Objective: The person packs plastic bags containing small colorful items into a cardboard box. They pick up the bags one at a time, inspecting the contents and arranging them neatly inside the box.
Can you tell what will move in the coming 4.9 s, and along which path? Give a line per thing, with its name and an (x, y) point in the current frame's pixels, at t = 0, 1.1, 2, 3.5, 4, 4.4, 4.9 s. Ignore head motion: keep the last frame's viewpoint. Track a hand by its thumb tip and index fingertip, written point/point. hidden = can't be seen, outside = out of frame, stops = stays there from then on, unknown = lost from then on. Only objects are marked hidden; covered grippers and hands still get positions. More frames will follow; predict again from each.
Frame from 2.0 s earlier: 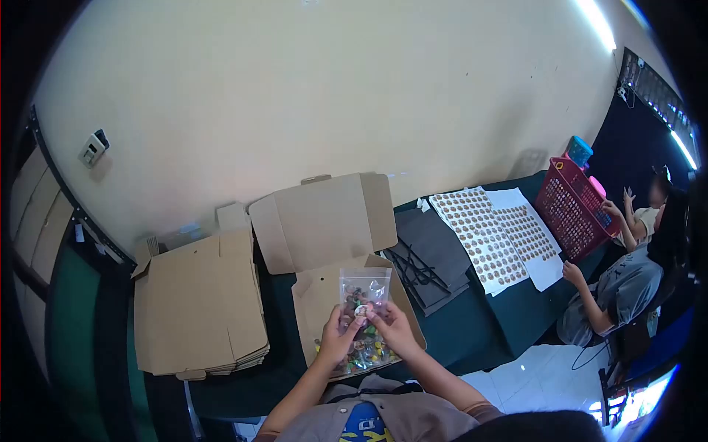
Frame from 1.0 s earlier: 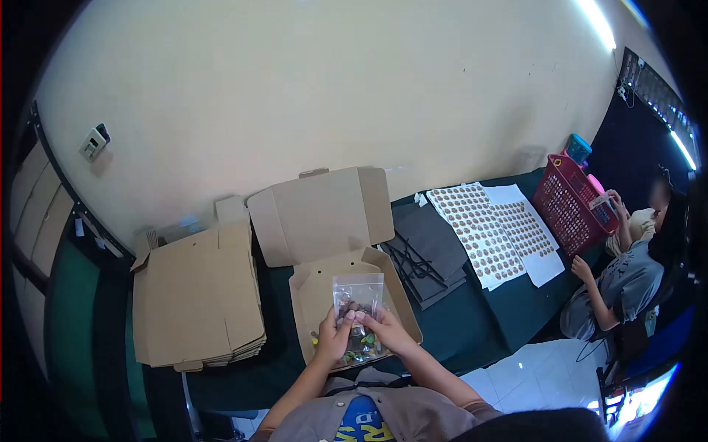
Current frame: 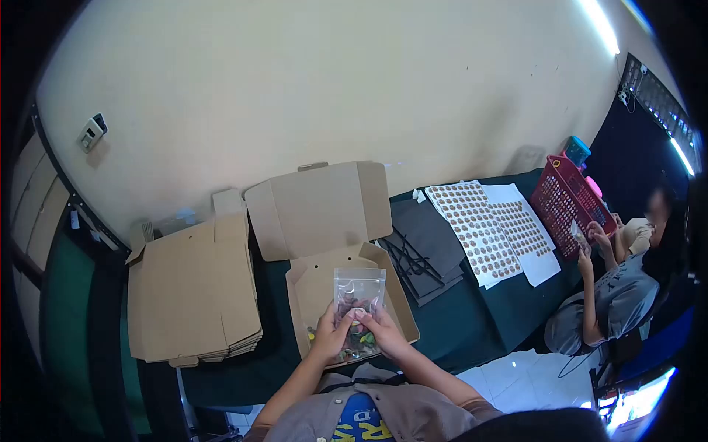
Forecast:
clear zip bag of colorful items: (360, 302) (359, 306) (361, 308) (355, 320) (344, 335) (350, 333) (351, 316)
left hand: (351, 312)/(352, 301) (359, 326)/(349, 302) (364, 331)/(349, 302) (356, 324)/(349, 308) (332, 314)/(336, 312) (329, 314)/(341, 308) (359, 330)/(352, 305)
right hand: (360, 313)/(355, 306) (368, 307)/(355, 306) (366, 312)/(355, 310) (357, 306)/(358, 296) (357, 312)/(348, 311) (354, 314)/(342, 312) (364, 322)/(356, 299)

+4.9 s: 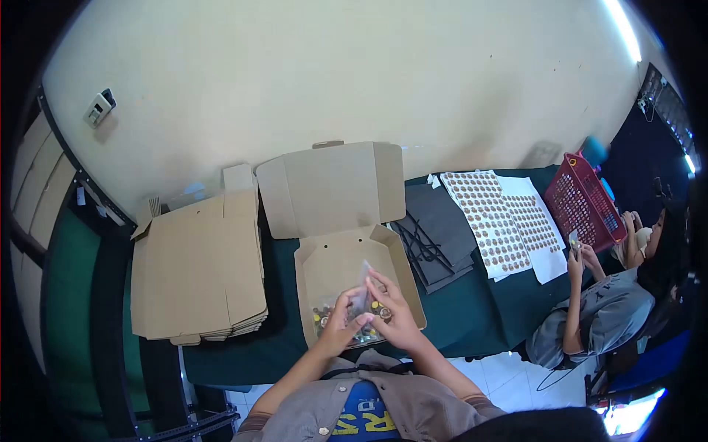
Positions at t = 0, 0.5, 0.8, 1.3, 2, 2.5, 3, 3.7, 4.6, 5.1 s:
clear zip bag of colorful items: (361, 301) (367, 313) (370, 322) (367, 299) (377, 302) (375, 306) stops
clear zip bag of colorful items: (383, 313) hidden hidden hidden (395, 316) (420, 310) (403, 304) (395, 306) (392, 307) (395, 301)
left hand: (368, 316)/(363, 290) (354, 307)/(360, 303) (349, 304)/(364, 304) (357, 307)/(360, 302) (366, 309)/(368, 312) (400, 320)/(404, 318) (387, 313)/(390, 312) (372, 327)/(379, 313) (371, 327)/(376, 314) (373, 326)/(373, 306)
right hand: (374, 308)/(368, 283) (377, 303)/(370, 301) (390, 298)/(379, 302) (374, 305)/(368, 293) (401, 314)/(394, 308) (444, 315)/(437, 314) (421, 311)/(421, 305) (399, 314)/(393, 303) (390, 307)/(394, 310) (398, 305)/(402, 296)

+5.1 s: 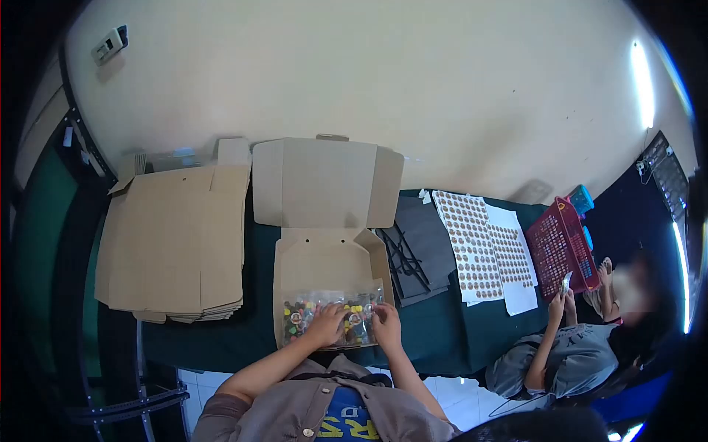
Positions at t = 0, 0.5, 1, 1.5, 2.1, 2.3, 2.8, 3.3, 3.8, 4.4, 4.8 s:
clear zip bag of colorful items: (372, 309) (366, 309) (365, 315) (371, 319) (371, 319) (371, 319) (374, 316) (381, 318) (394, 330) stops
left hand: (345, 330)/(348, 311) (316, 340)/(315, 320) (312, 342)/(310, 327) (316, 342)/(311, 322) (314, 343)/(315, 325) (312, 340)/(313, 323) (315, 339)/(312, 324) (320, 337)/(316, 324) (323, 329)/(323, 313) (333, 306)/(333, 289) (325, 305)/(325, 289)
right hand: (374, 314)/(379, 305) (361, 314)/(368, 302) (358, 305)/(367, 290) (335, 323)/(335, 307) (334, 330)/(332, 321) (338, 326)/(338, 315) (360, 325)/(361, 315) (360, 321)/(365, 310) (348, 322)/(353, 303) (341, 309)/(346, 290) (338, 307)/(343, 289)

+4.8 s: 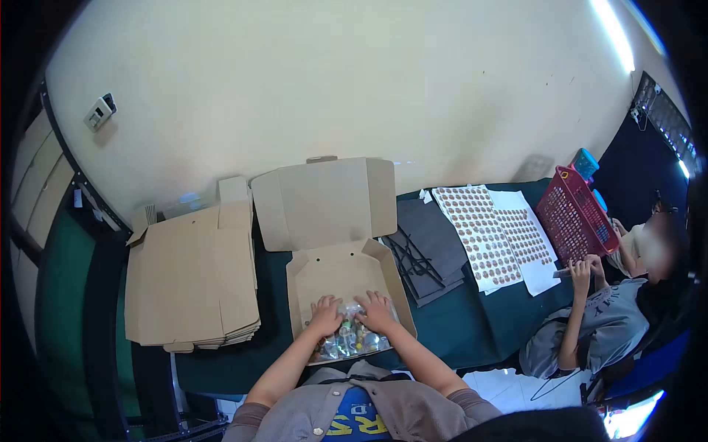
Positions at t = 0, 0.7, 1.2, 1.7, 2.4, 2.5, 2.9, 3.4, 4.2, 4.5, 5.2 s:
clear zip bag of colorful items: (564, 272) (564, 272) (564, 272) (564, 272) (564, 272) (564, 272) (564, 272) (564, 272) (564, 272) (564, 272) (502, 281)
left hand: (342, 317)/(340, 302) (329, 318)/(326, 307) (338, 353)/(332, 320) (339, 356)/(331, 323) (341, 341)/(345, 328) (350, 340)/(353, 327) (356, 338)/(359, 323) (368, 351)/(372, 337) (343, 325)/(344, 311) (323, 308)/(323, 293) (338, 311)/(342, 303)
right hand: (354, 317)/(357, 299) (364, 313)/(375, 286) (345, 339)/(340, 315) (351, 340)/(349, 313) (381, 320)/(379, 315) (381, 320)/(380, 314) (384, 319)/(383, 314) (384, 315)/(387, 312) (390, 317)/(392, 310) (429, 312)/(434, 304) (460, 295)/(460, 290)

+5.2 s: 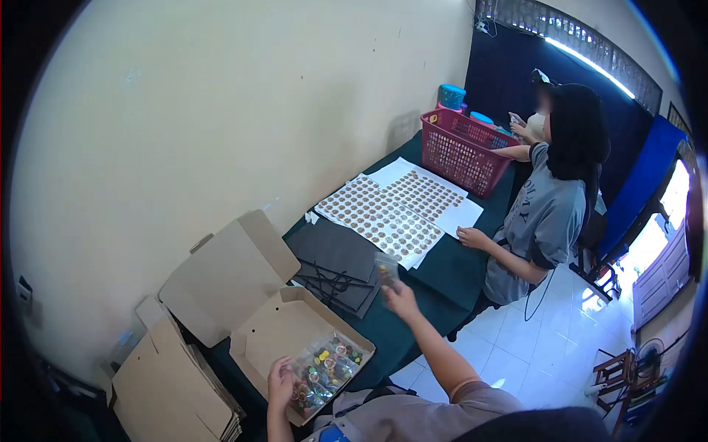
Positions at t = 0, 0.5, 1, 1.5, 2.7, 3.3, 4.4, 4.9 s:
clear zip bag of colorful items: (387, 272) (229, 362) (241, 370) (231, 385) outside outside (177, 331) (227, 312)
left hand: (290, 367)/(289, 358) (296, 348)/(284, 340) (297, 357)/(291, 346) (293, 358)/(291, 347) (283, 410)/(265, 398) (294, 424)/(293, 411) (291, 351)/(280, 341) (312, 356)/(291, 339)
right hand: (385, 289)/(384, 284) (304, 340)/(299, 323) (306, 348)/(301, 348) (304, 347)/(297, 343) (273, 397)/(272, 394) (303, 423)/(299, 415) (296, 343)/(292, 342) (307, 348)/(299, 344)

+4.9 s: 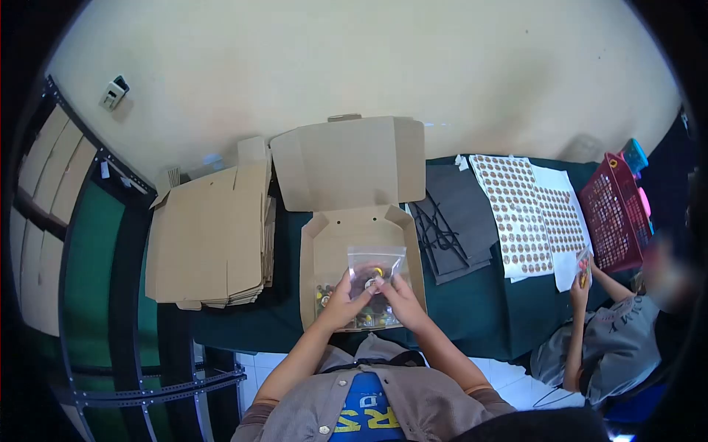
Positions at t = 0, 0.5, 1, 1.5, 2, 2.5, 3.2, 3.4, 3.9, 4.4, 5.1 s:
clear zip bag of colorful items: (375, 278) (377, 287) (379, 287) (379, 287) (376, 291) (384, 292) (395, 308) (395, 322) (388, 300) (353, 271) (377, 268)
left hand: (377, 293)/(372, 263) (374, 296)/(376, 278) (380, 305)/(372, 281) (385, 308)/(372, 278) (369, 296)/(373, 280) (386, 308)/(377, 282) (397, 321)/(387, 290) (391, 305)/(388, 291) (365, 281)/(359, 253) (350, 274)/(349, 253) (325, 261)/(320, 240)
right hand: (378, 282)/(373, 271) (380, 291)/(376, 280) (385, 284)/(374, 283) (382, 280)/(370, 284) (382, 290)/(374, 293) (381, 290)/(375, 287) (413, 272)/(402, 262) (394, 286)/(392, 290) (406, 270)/(403, 270) (356, 275)/(354, 259) (389, 253)/(381, 254)

